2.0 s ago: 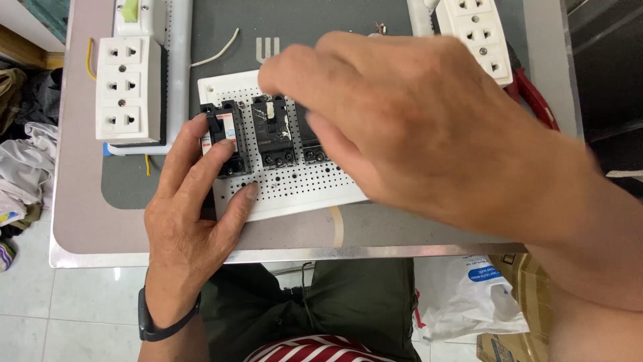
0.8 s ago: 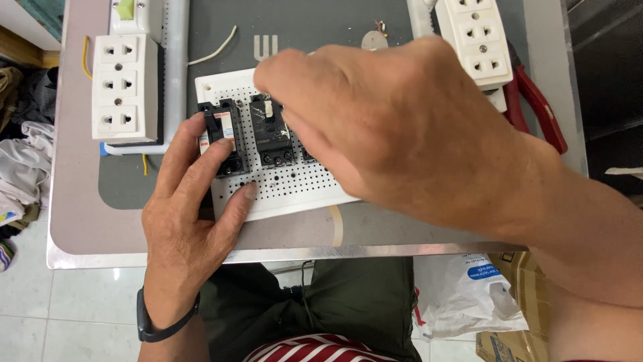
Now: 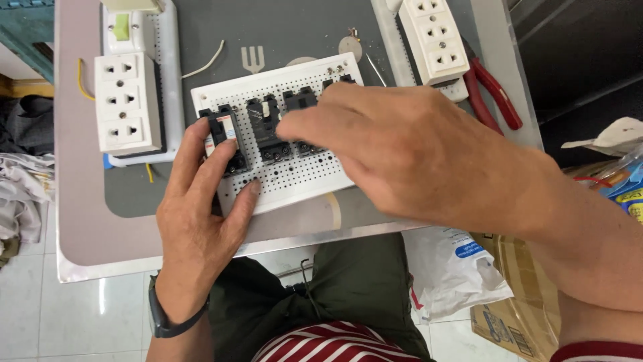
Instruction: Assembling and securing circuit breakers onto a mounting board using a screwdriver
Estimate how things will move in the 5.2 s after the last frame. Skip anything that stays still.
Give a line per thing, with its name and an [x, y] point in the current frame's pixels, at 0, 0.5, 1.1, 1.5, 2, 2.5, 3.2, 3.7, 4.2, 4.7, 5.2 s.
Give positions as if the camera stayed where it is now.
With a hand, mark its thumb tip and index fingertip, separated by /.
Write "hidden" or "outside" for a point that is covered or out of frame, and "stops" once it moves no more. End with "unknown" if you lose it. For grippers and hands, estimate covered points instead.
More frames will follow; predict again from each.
blue-handled screwdriver: hidden hidden hidden [337, 79] [328, 110] [190, 189] [217, 226] [217, 232] stops
blue-handled screwdriver: [377, 71] [377, 71] [377, 71] [404, 123] [464, 117] [411, 133] [389, 128] [337, 122] [338, 114] [338, 113] [326, 116]
left hand: [251, 181]/[228, 143] [302, 124]/[282, 66] [313, 70]/[352, 37] [371, 82]/[373, 26] [326, 126]/[387, 121] [211, 188]/[240, 157] [229, 212]/[231, 187] [228, 215]/[228, 195] [235, 218]/[228, 194] stops
right hand: [336, 132]/[288, 130] [317, 101]/[294, 74] [374, 118]/[390, 51] [408, 143]/[404, 115] [504, 91]/[495, 107] [409, 98]/[415, 119] [355, 112]/[352, 111] [341, 117]/[342, 96] [311, 123]/[374, 95] [306, 117]/[310, 83] [311, 119]/[302, 88]

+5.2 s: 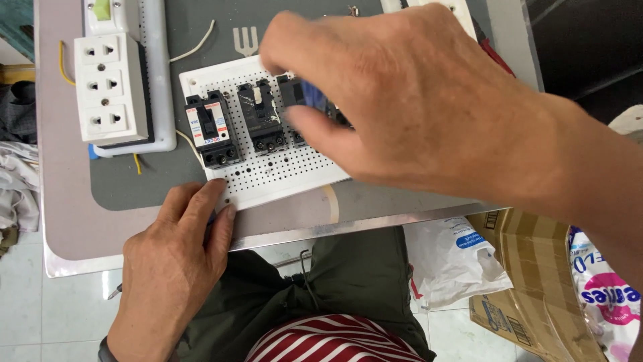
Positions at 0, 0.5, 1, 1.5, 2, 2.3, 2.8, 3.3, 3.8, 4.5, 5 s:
blue-handled screwdriver: [313, 98] [321, 101] [327, 104] [324, 86] [317, 111] [304, 90] [323, 100] [343, 111] [358, 90] [352, 93] [361, 91]
right hand: [302, 103]/[290, 68] [339, 101]/[272, 101] [332, 103]/[333, 79] [317, 111]/[357, 65] [293, 131]/[317, 86] [314, 89]/[278, 66] [304, 70]/[252, 73] [339, 110]/[289, 83] [338, 82]/[305, 55] [344, 90]/[296, 64] [334, 84]/[308, 61]

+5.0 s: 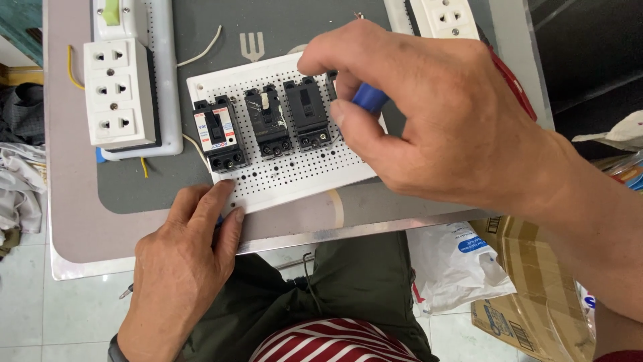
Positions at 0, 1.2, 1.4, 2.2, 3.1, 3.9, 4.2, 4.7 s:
blue-handled screwdriver: [368, 100] [331, 93] [330, 105] [338, 95] [335, 110] [334, 99] [333, 97] [342, 102]
right hand: [341, 92]/[316, 70] [307, 95]/[311, 74] [297, 116]/[318, 86] [292, 98]/[314, 59] [330, 101]/[296, 77] [291, 115]/[333, 82] [310, 126]/[365, 85] [352, 102]/[342, 102]

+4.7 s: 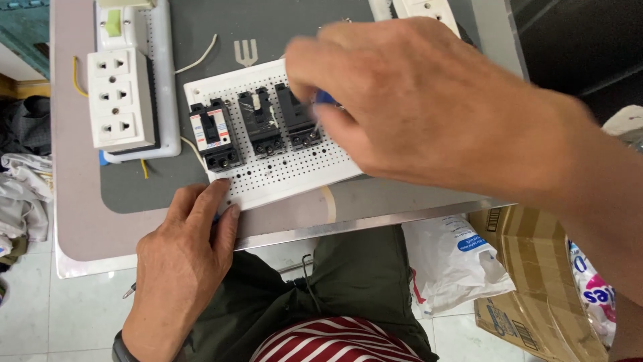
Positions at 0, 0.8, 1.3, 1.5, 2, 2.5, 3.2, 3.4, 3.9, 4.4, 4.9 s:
blue-handled screwdriver: [323, 100] [320, 78] [347, 63] [342, 69] [328, 86] [312, 105] [300, 107] [303, 109] [312, 114] [323, 101] [323, 93]
right hand: [333, 99]/[324, 99] [288, 90]/[285, 41] [314, 67]/[383, 64] [322, 108]/[268, 84] [303, 79]/[304, 82] [319, 110]/[267, 79] [335, 95]/[264, 78] [307, 78]/[297, 93] [339, 109]/[266, 99] [304, 112]/[290, 53] [313, 111]/[336, 79]

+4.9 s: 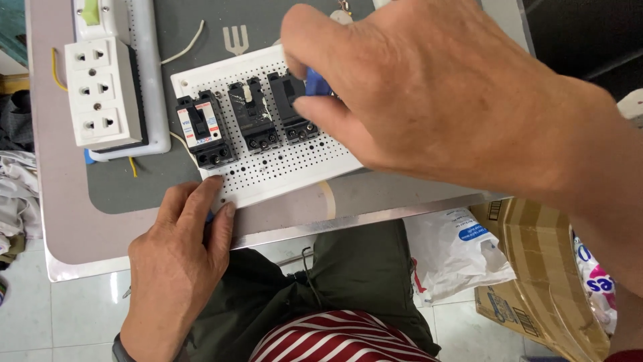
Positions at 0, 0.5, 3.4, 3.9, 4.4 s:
blue-handled screwdriver: [316, 84] [314, 73] [381, 103] hidden hidden
left hand: [228, 207]/[217, 180] [226, 210]/[216, 183] [346, 62]/[309, 64] [359, 71]/outside [113, 191]/[88, 159]
right hand: [307, 103]/[330, 68] [276, 74]/[351, 58] [496, 256]/[525, 262] [322, 96]/[345, 98] [300, 85]/[315, 87]

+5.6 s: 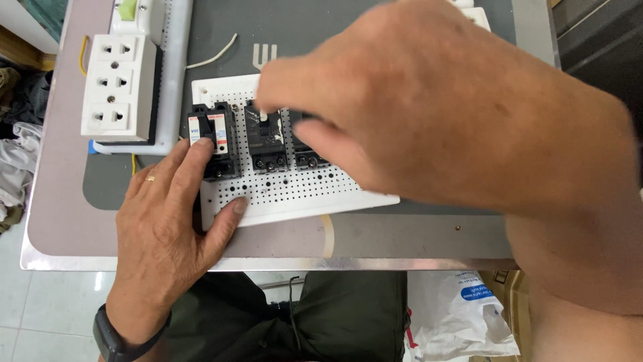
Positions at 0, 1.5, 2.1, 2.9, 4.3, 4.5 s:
right hand: [311, 114]/[326, 114] [316, 139]/[275, 122] [334, 124]/[289, 103] [331, 146]/[272, 133] [330, 127]/[316, 131] [312, 112]/[316, 129]

